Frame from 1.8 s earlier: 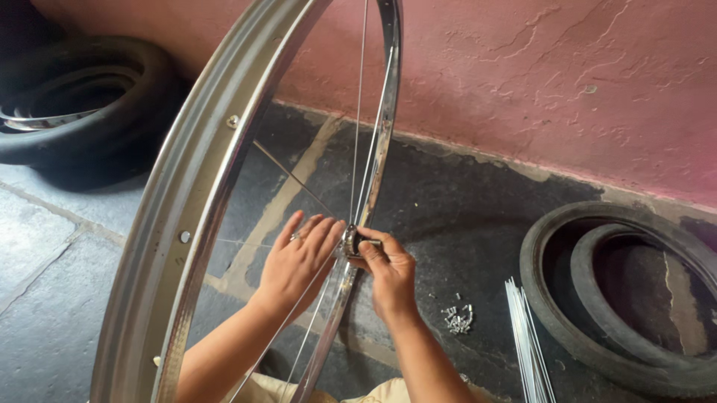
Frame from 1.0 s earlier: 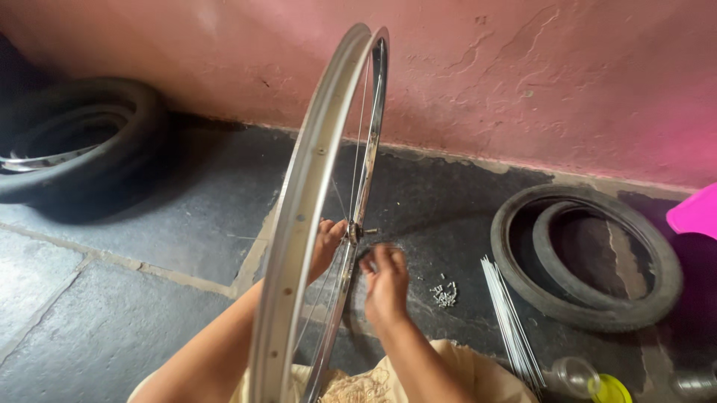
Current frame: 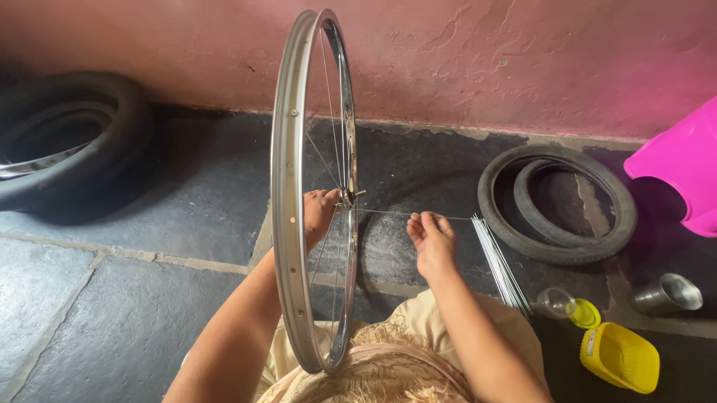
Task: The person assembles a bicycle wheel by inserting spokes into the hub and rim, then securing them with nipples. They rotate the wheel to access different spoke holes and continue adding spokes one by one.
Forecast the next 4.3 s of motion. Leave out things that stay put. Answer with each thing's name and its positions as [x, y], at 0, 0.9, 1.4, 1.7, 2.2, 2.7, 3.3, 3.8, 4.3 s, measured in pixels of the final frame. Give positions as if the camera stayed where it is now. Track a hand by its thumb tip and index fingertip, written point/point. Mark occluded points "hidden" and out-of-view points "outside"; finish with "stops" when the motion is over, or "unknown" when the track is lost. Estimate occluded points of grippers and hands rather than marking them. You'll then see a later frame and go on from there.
silver bicycle wheel with hub: [319, 196] [332, 192] [331, 191] [336, 193] [329, 193] [336, 197] [322, 193] [312, 171] [340, 164]
left hand: [344, 198]/[343, 189] [343, 202]/[348, 192] [340, 196]/[346, 189] [345, 202]/[343, 202] [337, 210]/[335, 205] [338, 226]/[313, 171] [316, 250]/[330, 217] [263, 219]/[289, 186] [272, 215]/[304, 182]
right hand: [425, 212]/[424, 212] [339, 270]/[331, 271] [326, 253]/[329, 247] [329, 235]/[342, 228] [324, 230]/[317, 221] [339, 208]/[329, 196] [350, 226]/[345, 212] [451, 252]/[450, 245] [447, 252]/[450, 251]

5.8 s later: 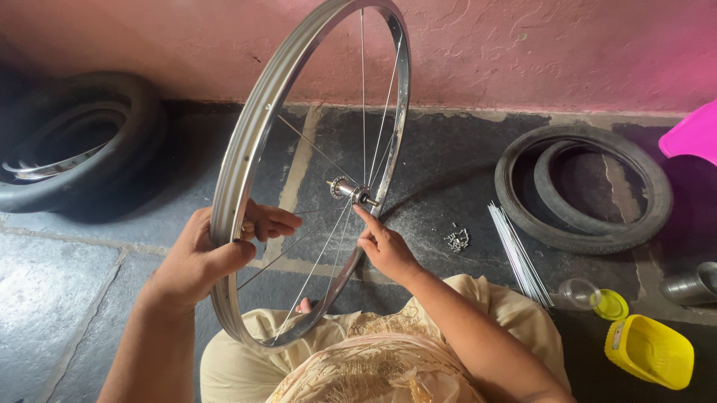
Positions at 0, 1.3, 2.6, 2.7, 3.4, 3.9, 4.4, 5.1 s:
thin metal spoke: [300, 213] [302, 215] [298, 206] [299, 207] [306, 192] [306, 209] [303, 217] [306, 218]
left hand: [247, 254]/[262, 237] [252, 253]/[266, 238] [226, 245]/[234, 230] [224, 245]/[234, 230] [243, 250]/[266, 163] [244, 246]/[272, 202] [245, 247]/[273, 216] [247, 250]/[275, 220]
right hand: [361, 242]/[357, 206] [360, 236]/[356, 198] [372, 251]/[376, 218] [371, 252]/[375, 221] [363, 256]/[364, 226] [359, 252]/[363, 218] [360, 247]/[363, 207] [358, 245]/[359, 204]

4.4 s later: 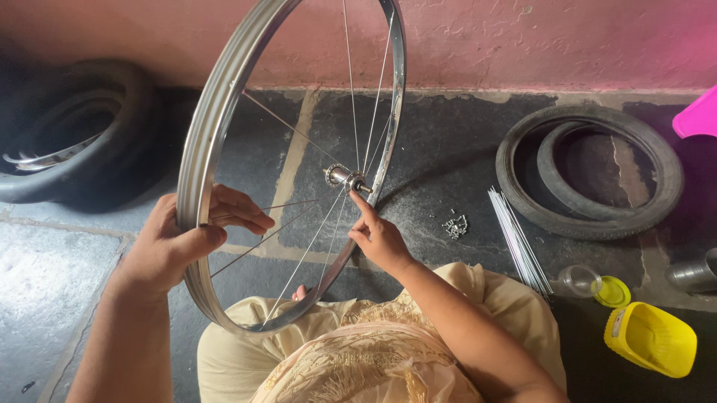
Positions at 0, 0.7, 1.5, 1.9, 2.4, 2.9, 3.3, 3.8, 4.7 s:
silver bicycle wheel with hub: [311, 166] [311, 166] [312, 164] [329, 159] [350, 181] [369, 182] [350, 189] [345, 197] [330, 206]
thin metal spoke: [280, 206] [282, 207] [284, 201] hidden hidden hidden [331, 219] [336, 222] [336, 224]
small metal spoke nipple: hidden hidden hidden hidden hidden hidden hidden [468, 270] [393, 255]
left hand: [217, 238]/[249, 206] [219, 241]/[251, 209] [250, 229]/[273, 220] [373, 184]/[368, 190] [375, 241]/[390, 238] [412, 248]/[422, 254] [388, 262]/[398, 260] [398, 249]/[407, 242] [396, 243]/[404, 237]
right hand: [351, 234]/[353, 193] [349, 233]/[349, 191] [358, 235]/[351, 228] [377, 341]/[380, 333] [392, 363]/[394, 349] [406, 369]/[402, 362] [420, 371]/[412, 363] [476, 282]/[479, 270] [398, 263]/[395, 251]

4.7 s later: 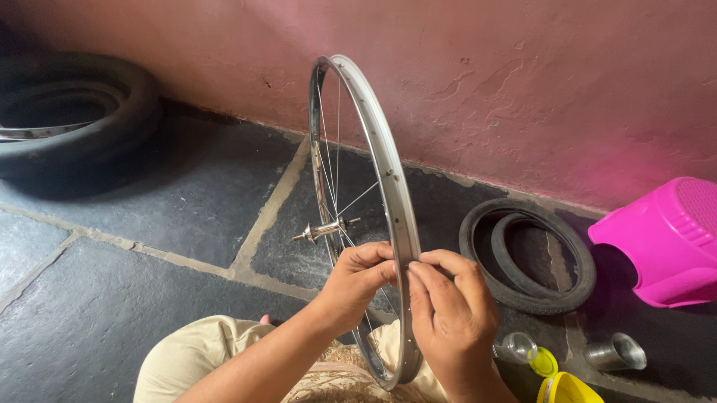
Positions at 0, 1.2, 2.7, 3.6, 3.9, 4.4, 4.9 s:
silver bicycle wheel with hub: [358, 224] [357, 224] [353, 222] [354, 221] [353, 221] [354, 222] [321, 199]
left hand: [399, 266]/[405, 263] [392, 269]/[406, 263] [389, 268]/[397, 263] [390, 263]/[398, 263] [390, 264]/[400, 265] [390, 270]/[404, 261] [315, 173]/[297, 120]
right hand: [412, 273]/[416, 261] [415, 295]/[407, 268] [381, 355]/[425, 324] [382, 353]/[422, 320] [379, 353]/[421, 323] [382, 350]/[420, 318] [316, 385]/[315, 323]

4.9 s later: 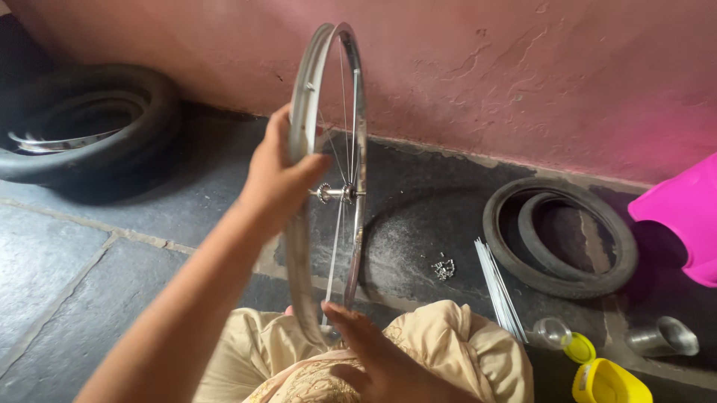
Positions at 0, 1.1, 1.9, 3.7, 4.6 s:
silver bicycle wheel with hub: [330, 188] [331, 169] [301, 173] [294, 155] [290, 161]
thin metal spoke: hidden hidden hidden [512, 289] [334, 251]
left hand: [323, 162]/[301, 109] [278, 146]/[262, 54] [358, 142]/[316, 119] [342, 68]/[321, 48] [344, 67]/[300, 56]
right hand: [337, 373]/[333, 313] [500, 312]/[511, 307] [508, 319]/[513, 312] [525, 335]/[521, 337] [358, 315]/[358, 316]

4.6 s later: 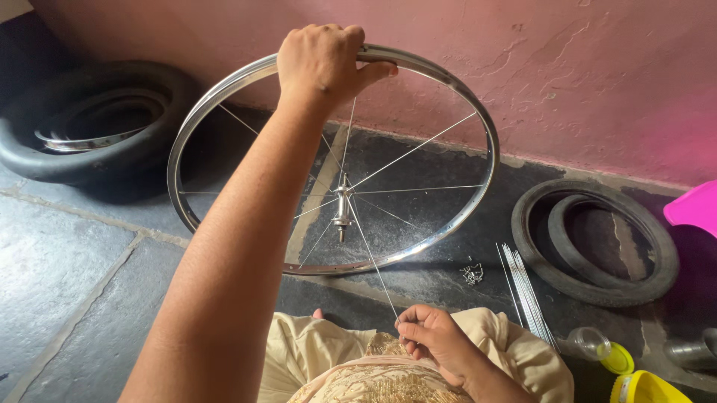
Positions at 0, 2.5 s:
right hand: [400, 327]/[399, 328] [515, 285]/[519, 288]

